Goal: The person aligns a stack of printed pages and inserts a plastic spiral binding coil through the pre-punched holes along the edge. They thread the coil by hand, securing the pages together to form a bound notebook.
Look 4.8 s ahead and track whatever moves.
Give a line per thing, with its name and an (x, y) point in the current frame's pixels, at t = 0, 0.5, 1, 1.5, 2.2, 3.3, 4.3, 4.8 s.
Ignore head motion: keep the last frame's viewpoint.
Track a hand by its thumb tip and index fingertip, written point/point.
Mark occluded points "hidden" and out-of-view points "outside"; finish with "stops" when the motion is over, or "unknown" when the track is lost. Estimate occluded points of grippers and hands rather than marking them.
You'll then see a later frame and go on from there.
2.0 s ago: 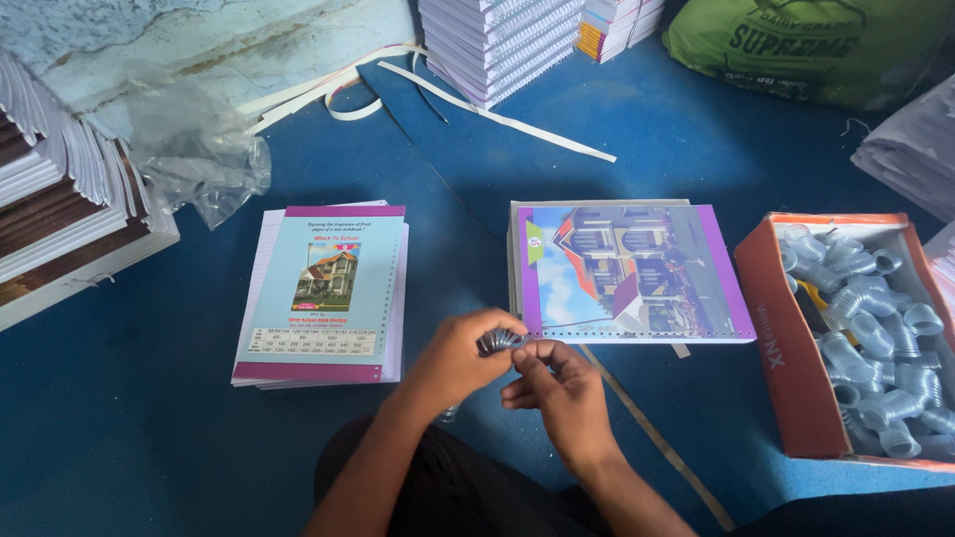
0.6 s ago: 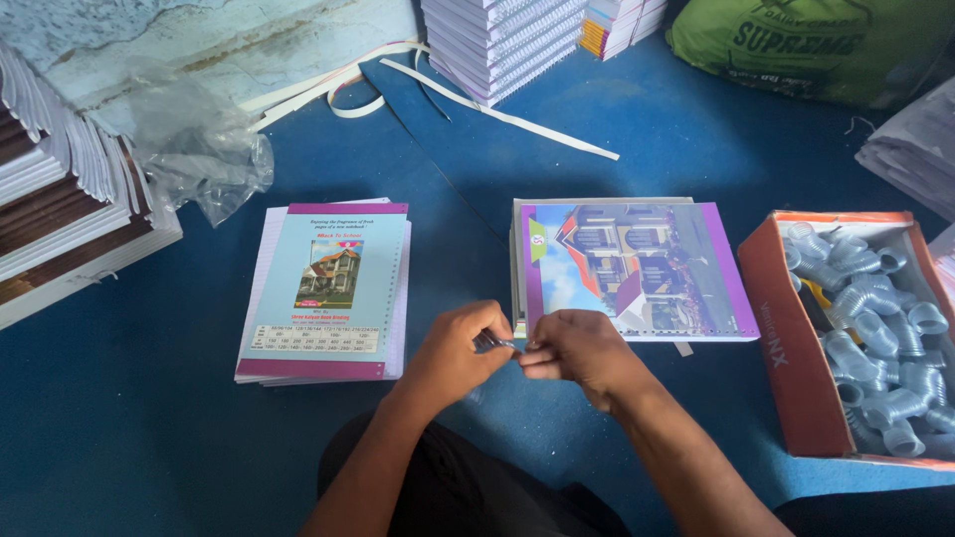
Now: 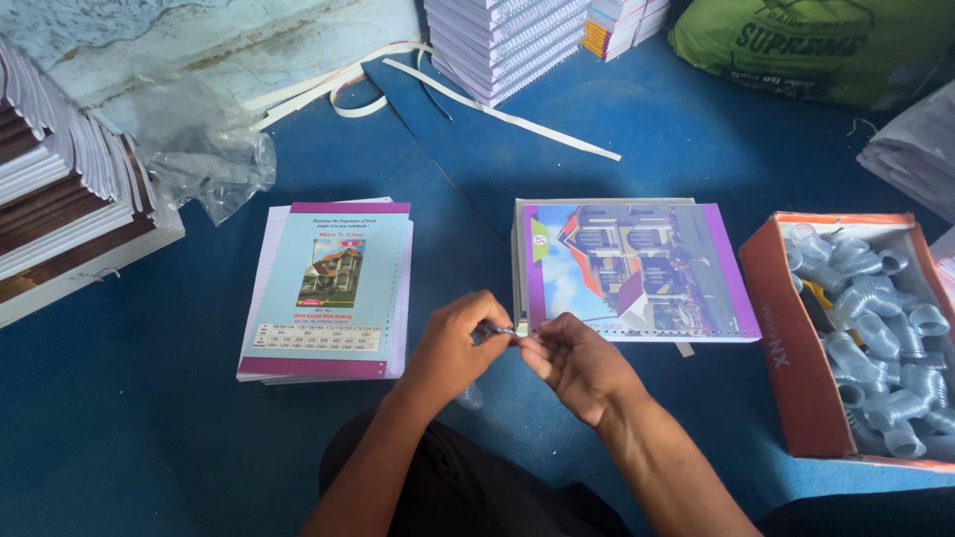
clear plastic spiral binding coil: (483, 334) (480, 333) (490, 349) (487, 345) (486, 338) (485, 363) stops
left hand: (510, 337)/(501, 325) (513, 339)/(517, 309) (521, 359)/(523, 335) (516, 359)/(516, 333) (520, 348)/(513, 309) (529, 317)/(530, 340) stops
right hand: (547, 320)/(538, 331) (528, 342)/(522, 341) (528, 355)/(518, 351) (533, 350)/(520, 356) (539, 343)/(523, 355) (544, 336)/(525, 352) (543, 335)/(531, 345) (543, 339)/(518, 354)

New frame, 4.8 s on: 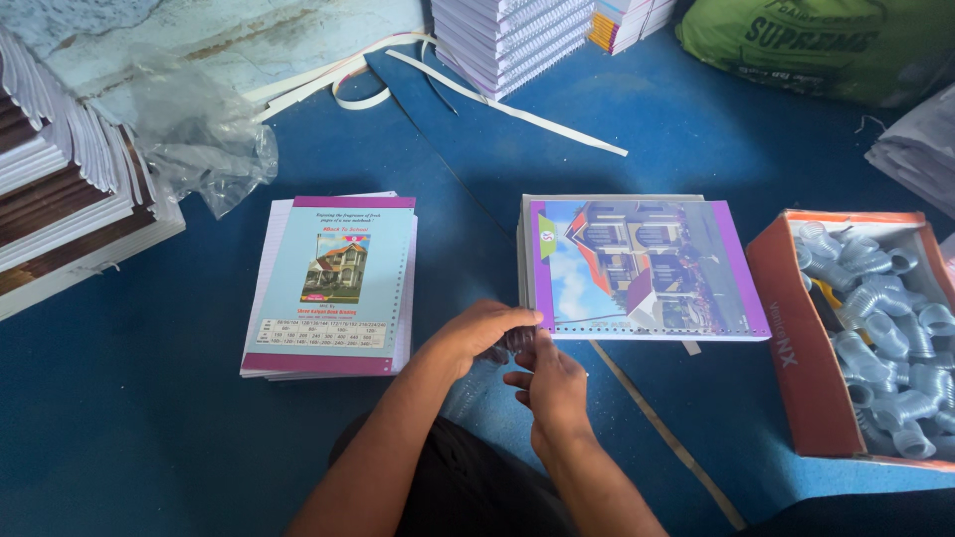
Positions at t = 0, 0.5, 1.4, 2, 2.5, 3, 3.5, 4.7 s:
clear plastic spiral binding coil: (492, 357) (492, 356) (482, 357) (475, 360) stops
left hand: (535, 314)/(536, 334) (536, 310)/(536, 332) (529, 320)/(518, 329) (515, 336)/(521, 345) (523, 332)/(525, 341) (523, 342)/(528, 337) stops

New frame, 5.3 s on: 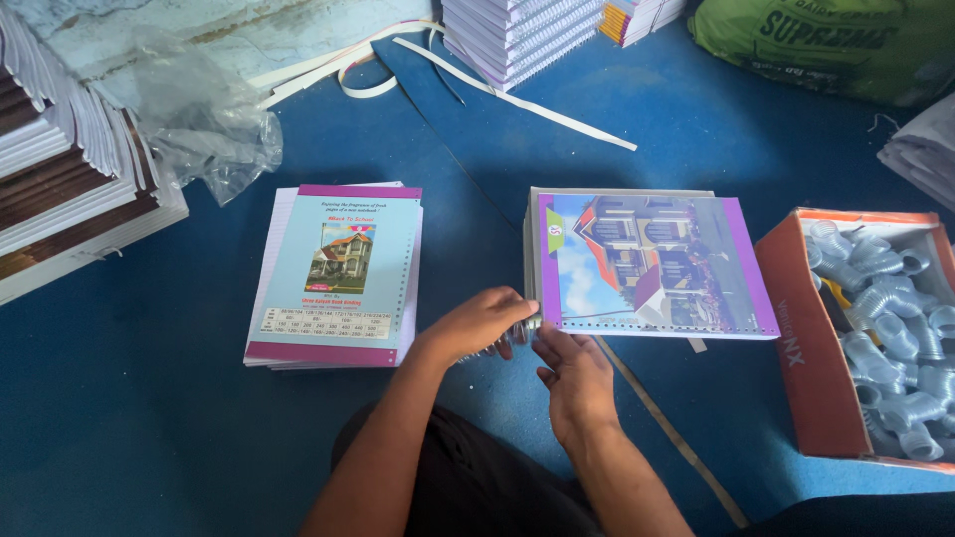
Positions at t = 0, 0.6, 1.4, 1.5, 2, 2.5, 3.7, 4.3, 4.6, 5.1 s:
left hand: (531, 305)/(526, 321) (533, 316)/(529, 325) (531, 347)/(533, 328) (535, 348)/(533, 327) (541, 333)/(531, 339) (539, 317)/(528, 326) (536, 342)/(530, 342) (535, 349)/(529, 329) (538, 325)/(532, 338) (529, 349)/(524, 327)
right hand: (551, 326)/(550, 325) (550, 336)/(534, 335) (567, 324)/(541, 334) (567, 318)/(540, 337) (570, 320)/(545, 329) (552, 331)/(552, 330) (573, 328)/(550, 337) (573, 324)/(545, 341) (566, 328)/(549, 326) (558, 328)/(548, 329)

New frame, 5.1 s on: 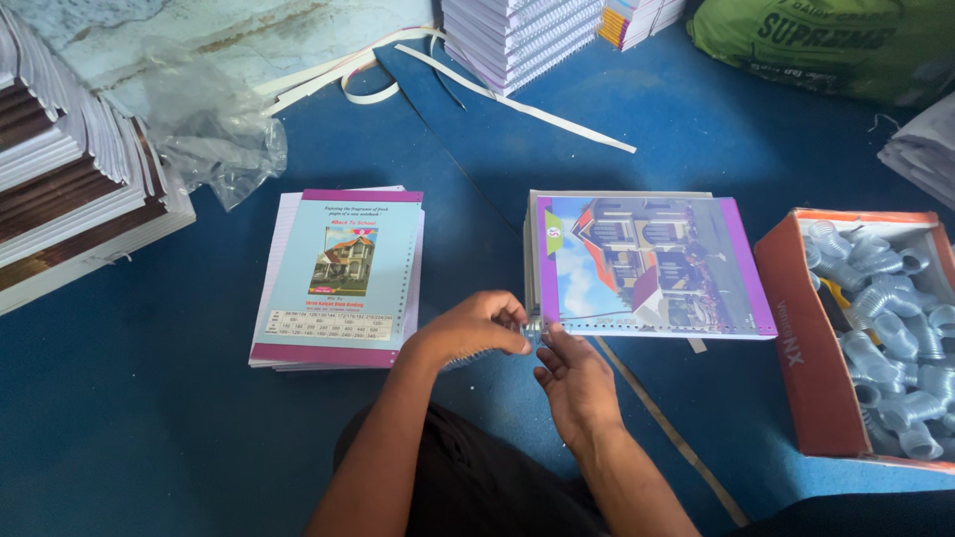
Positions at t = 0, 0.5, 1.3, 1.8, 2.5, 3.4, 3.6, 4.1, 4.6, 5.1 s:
clear plastic spiral binding coil: (492, 349) (497, 349) (494, 349) (493, 354) (491, 353) (498, 346) (493, 349) (508, 341) (523, 328) (508, 348)
left hand: (530, 348)/(525, 326) (528, 347)/(527, 331) (531, 340)/(529, 332) (539, 347)/(533, 331) (537, 341)/(530, 332) (538, 328)/(532, 336) (540, 340)/(533, 321) (539, 323)/(533, 334) (542, 349)/(536, 318) (550, 338)/(537, 339)
right hand: (559, 327)/(549, 328) (576, 324)/(556, 323) (572, 321)/(556, 324) (567, 318)/(560, 328) (582, 318)/(555, 336) (558, 330)/(560, 313) (563, 322)/(565, 324) (594, 332)/(565, 324) (593, 323)/(566, 329) (597, 308)/(564, 336)

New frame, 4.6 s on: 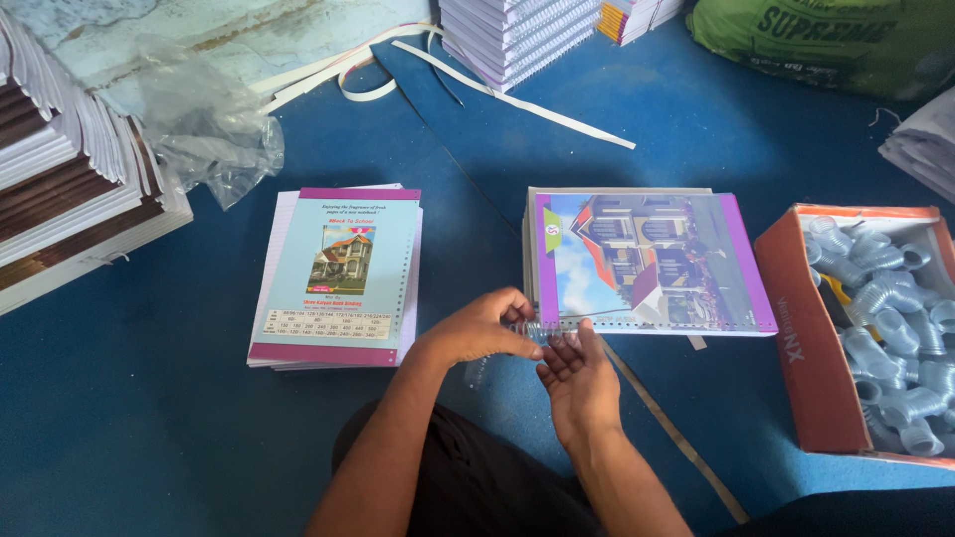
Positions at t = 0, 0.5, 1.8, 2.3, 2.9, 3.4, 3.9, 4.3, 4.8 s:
clear plastic spiral binding coil: (521, 330) (506, 350) (509, 345) (516, 348) (537, 335) (524, 345) (535, 340) (529, 339) (521, 342)
left hand: (540, 351)/(534, 319) (548, 340)/(535, 340) (548, 331)/(533, 327) (547, 320)/(538, 343) (545, 358)/(538, 327) (549, 319)/(543, 345) (546, 345)/(538, 332) (549, 325)/(537, 334) (543, 325)/(536, 340)
right hand: (591, 324)/(564, 330) (594, 309)/(562, 337) (567, 329)/(565, 323) (603, 325)/(567, 324) (604, 325)/(577, 327) (598, 315)/(575, 310) (582, 309)/(568, 321) (569, 327)/(574, 315) (576, 332)/(566, 322)

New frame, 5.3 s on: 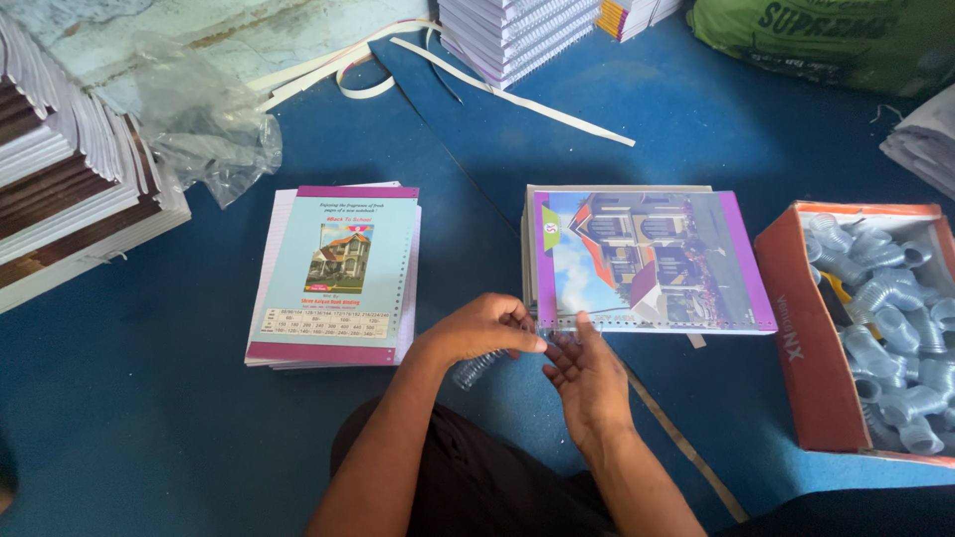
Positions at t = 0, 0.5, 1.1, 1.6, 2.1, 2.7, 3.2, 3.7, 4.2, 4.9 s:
left hand: (544, 346)/(534, 334) (543, 350)/(535, 325) (545, 346)/(537, 322) (545, 320)/(537, 335) (543, 339)/(533, 336) (547, 344)/(532, 332) (547, 343)/(532, 335) (547, 337)/(532, 340) (545, 352)/(533, 327) (544, 349)/(536, 324)
right hand: (586, 319)/(565, 322) (609, 314)/(573, 339) (579, 318)/(574, 321) (579, 325)/(565, 310) (578, 308)/(564, 328) (584, 311)/(568, 327) (611, 319)/(583, 315) (616, 312)/(578, 331) (584, 313)/(576, 320) (581, 316)/(574, 323)

